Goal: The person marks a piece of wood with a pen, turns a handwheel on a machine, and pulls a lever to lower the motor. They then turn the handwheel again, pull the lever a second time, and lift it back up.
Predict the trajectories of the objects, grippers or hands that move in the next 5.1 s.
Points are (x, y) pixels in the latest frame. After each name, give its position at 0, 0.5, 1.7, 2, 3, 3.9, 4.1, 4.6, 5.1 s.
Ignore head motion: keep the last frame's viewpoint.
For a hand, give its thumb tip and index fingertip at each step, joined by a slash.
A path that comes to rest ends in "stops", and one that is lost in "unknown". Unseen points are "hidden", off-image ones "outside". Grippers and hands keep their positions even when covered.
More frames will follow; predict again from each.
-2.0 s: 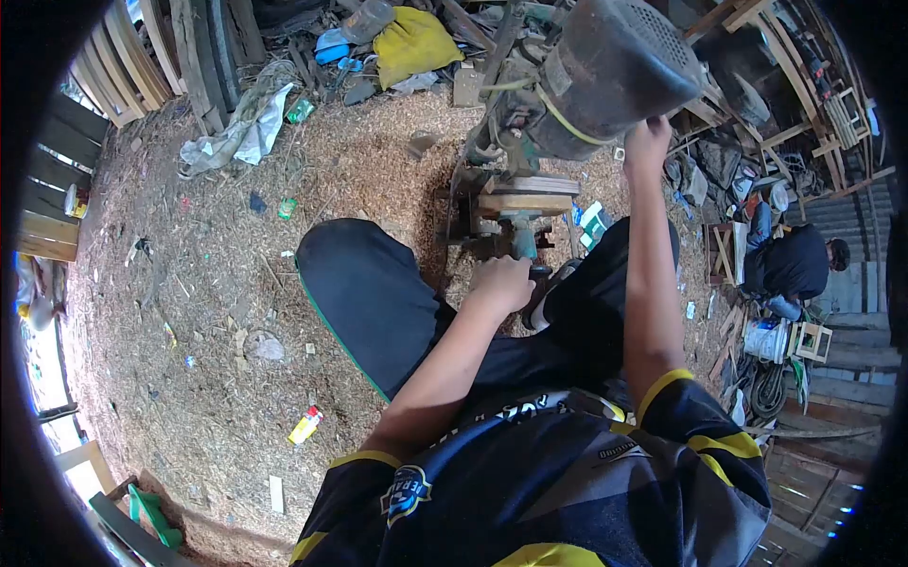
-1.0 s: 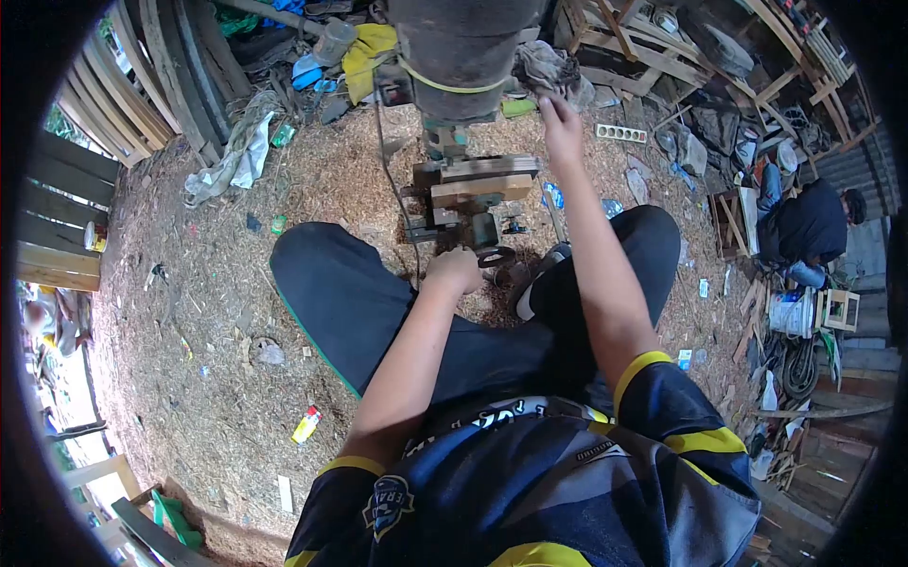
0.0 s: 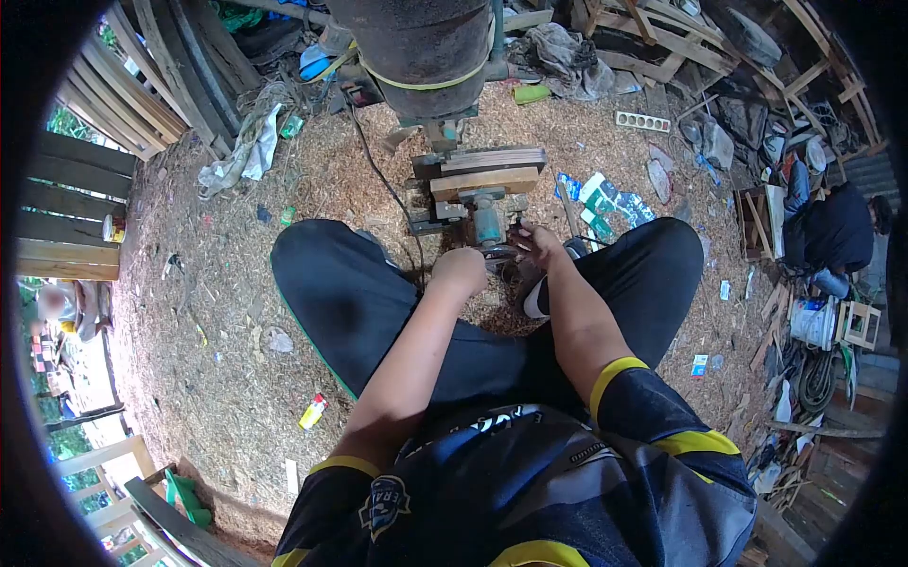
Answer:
left hand: (472, 278)/(470, 274) (473, 277)/(470, 275) (483, 279)/(465, 254) (482, 278)/(465, 254) (485, 282)/(466, 260) (452, 221)/(474, 222) (435, 244)/(465, 242) (428, 245)/(464, 253) (435, 230)/(458, 237)
right hand: (521, 219)/(513, 226) (514, 224)/(526, 220) (515, 220)/(526, 215) (531, 220)/(531, 222) (511, 225)/(531, 219) (520, 216)/(515, 220) stops

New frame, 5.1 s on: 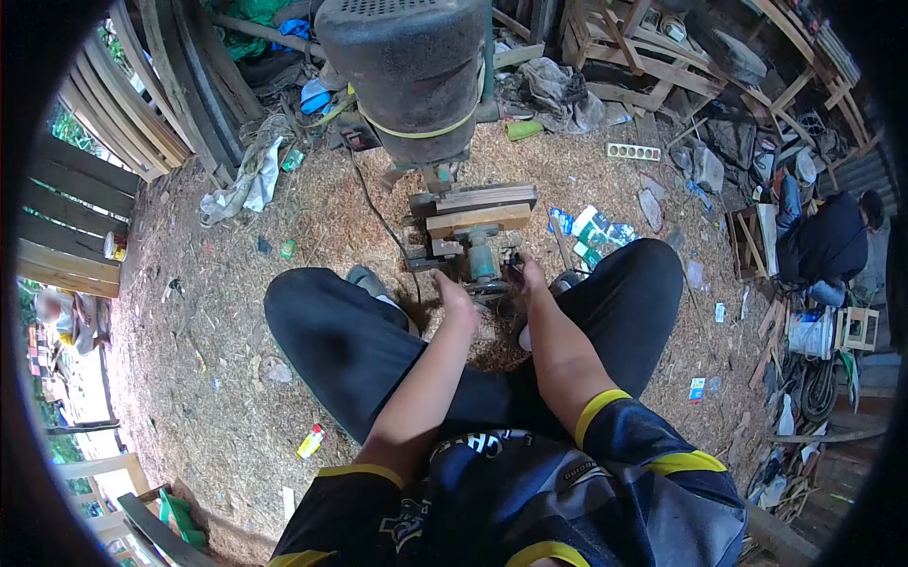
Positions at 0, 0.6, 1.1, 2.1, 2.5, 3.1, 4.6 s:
long feed lever with dark grip: (488, 57) (488, 57) outside outside outside outside outside
grey motor head with vented cap: (407, 77) (407, 77) (407, 77) (413, 71) (415, 68) (413, 57) (413, 31)
left hand: (431, 267)/(453, 274) (424, 223)/(420, 188) (414, 172)/(411, 83) (412, 105)/(397, 21) (411, 99)/(397, 19) (410, 108)/(395, 29) (407, 109)/(397, 33)
right hand: (521, 250)/(512, 255) (528, 64)/(526, 64) outside outside outside outside outside

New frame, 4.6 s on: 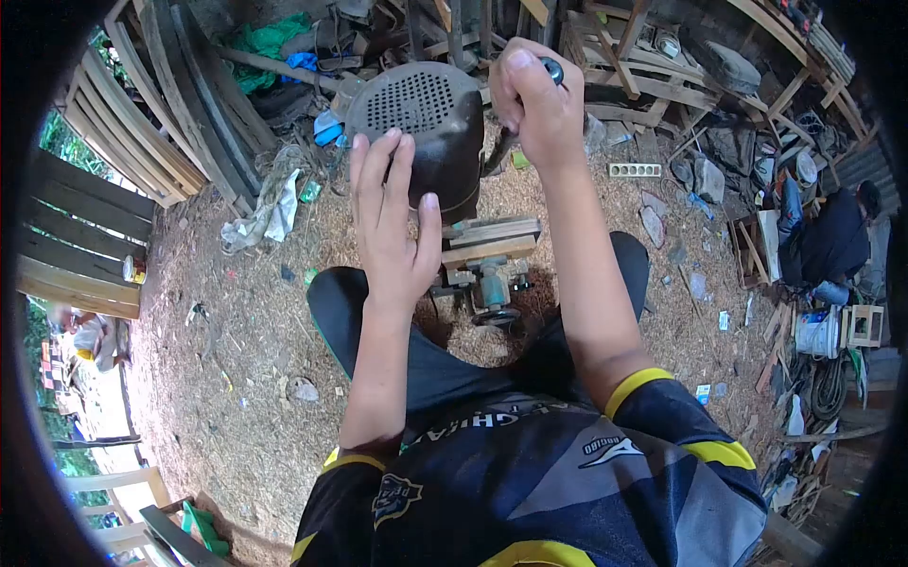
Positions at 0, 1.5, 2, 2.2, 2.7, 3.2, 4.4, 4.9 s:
long feed lever with dark grip: (511, 130) (483, 67) (462, 22) (462, 22) (462, 22) (462, 22) (480, 29) (507, 28)
left hand: (424, 202)/(411, 143) (358, 234)/(327, 195) (368, 211)/(327, 180) (370, 212)/(330, 181) (367, 202)/(329, 167) (375, 202)/(340, 155) (464, 296)/(453, 256) (487, 293)/(473, 257)
right hand: (506, 55)/(507, 93) (489, 103)/(494, 90) (520, 231)/(516, 226) (517, 233)/(513, 229) (516, 233)/(512, 231) (513, 215)/(507, 212) outside outside

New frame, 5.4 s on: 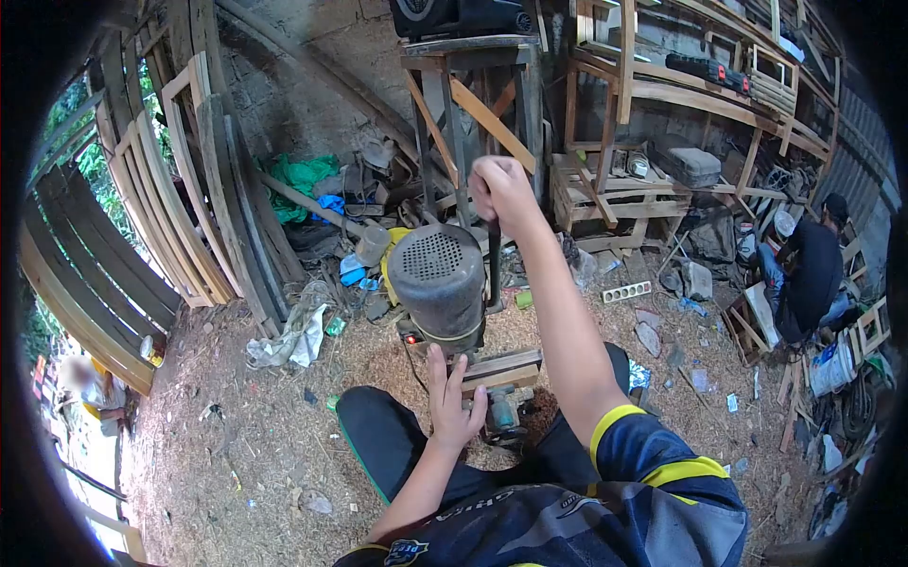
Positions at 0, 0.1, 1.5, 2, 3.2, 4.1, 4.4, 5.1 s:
long feed lever with dark grip: (494, 241) (497, 248) (502, 261) (504, 266) (499, 275) (497, 256) (504, 272) (502, 267)
left hand: (477, 387)/(461, 356) (476, 386)/(461, 356) (465, 371)/(446, 335) (463, 361)/(444, 325) (454, 334)/(429, 292) (445, 340)/(428, 297) (446, 384)/(445, 382) (504, 428)/(500, 425)
right hand: (478, 167)/(480, 191) (481, 180)/(487, 206) (484, 215)/(479, 229) (482, 222)/(485, 236) (489, 232)/(493, 248) (483, 202)/(488, 224) (492, 235)/(501, 252) (493, 238)/(500, 256)

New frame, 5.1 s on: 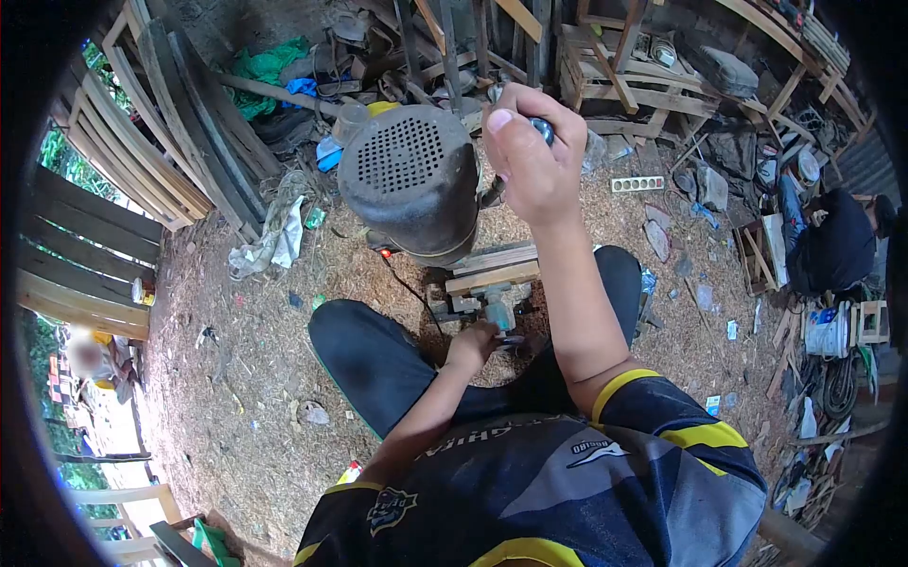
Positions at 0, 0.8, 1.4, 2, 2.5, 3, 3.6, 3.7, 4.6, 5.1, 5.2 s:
long feed lever with dark grip: (505, 173) (499, 171) (509, 182) (519, 157) (540, 166) (522, 176) (495, 125) (502, 159) (537, 171) (548, 214) (536, 203)
grey motor head with vented cap: (413, 179) (407, 178) (414, 184) (427, 163) (446, 142) (429, 182) (409, 188) (409, 200) (422, 160) (434, 202) (428, 207)
left hand: (498, 339)/(494, 335) (495, 343)/(494, 340) (495, 346)/(494, 339) (490, 351)/(500, 334) (491, 351)/(500, 333) (491, 352)/(498, 335) (501, 344)/(495, 339) (501, 343)/(495, 342) (520, 340)/(516, 330) stops
right hand: (488, 117)/(500, 145) (488, 117)/(500, 144) (491, 112)/(498, 139) (492, 137)/(499, 150) (500, 160)/(509, 173) (501, 145)/(507, 166) (464, 5)/(441, 29) (479, 61)/(490, 109) (508, 160)/(517, 181) (517, 208)/(519, 218) (510, 188)/(512, 201)

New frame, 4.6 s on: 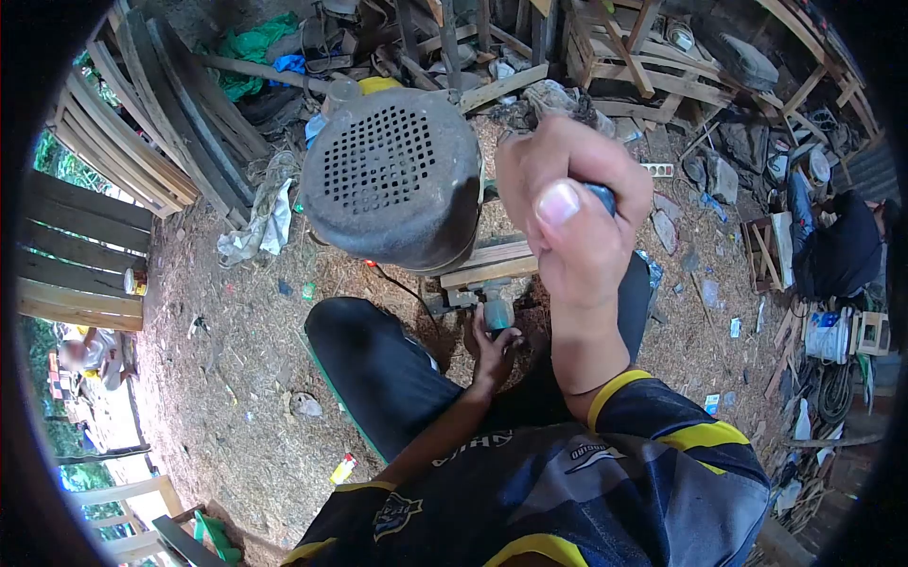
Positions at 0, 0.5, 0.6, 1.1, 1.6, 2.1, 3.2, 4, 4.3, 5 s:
long feed lever with dark grip: (575, 201) (585, 268) (568, 248) (534, 201) (498, 109) (492, 100) (562, 219) (580, 217) (585, 268) (520, 159)
grey motor head with vented cap: (393, 179) (412, 252) (403, 256) (389, 227) (388, 193) (388, 186) (403, 223) (429, 157) (441, 235) (399, 185)
left hand: (519, 341)/(516, 331) (518, 344)/(513, 338) (516, 341)/(510, 337) (519, 339)/(511, 330) (517, 338)/(508, 327) (517, 342)/(511, 330) (516, 342)/(510, 337) (515, 340)/(508, 329) (513, 344)/(502, 325) (507, 330)/(480, 303)
right hand: (533, 188)/(540, 207) (543, 270)/(540, 265) (533, 231)/(530, 239) (583, 212)/(505, 153) (509, 21)/(473, 31) outside (519, 160)/(535, 210) (546, 257)/(537, 229) (576, 268)/(546, 263) (522, 204)/(516, 170)

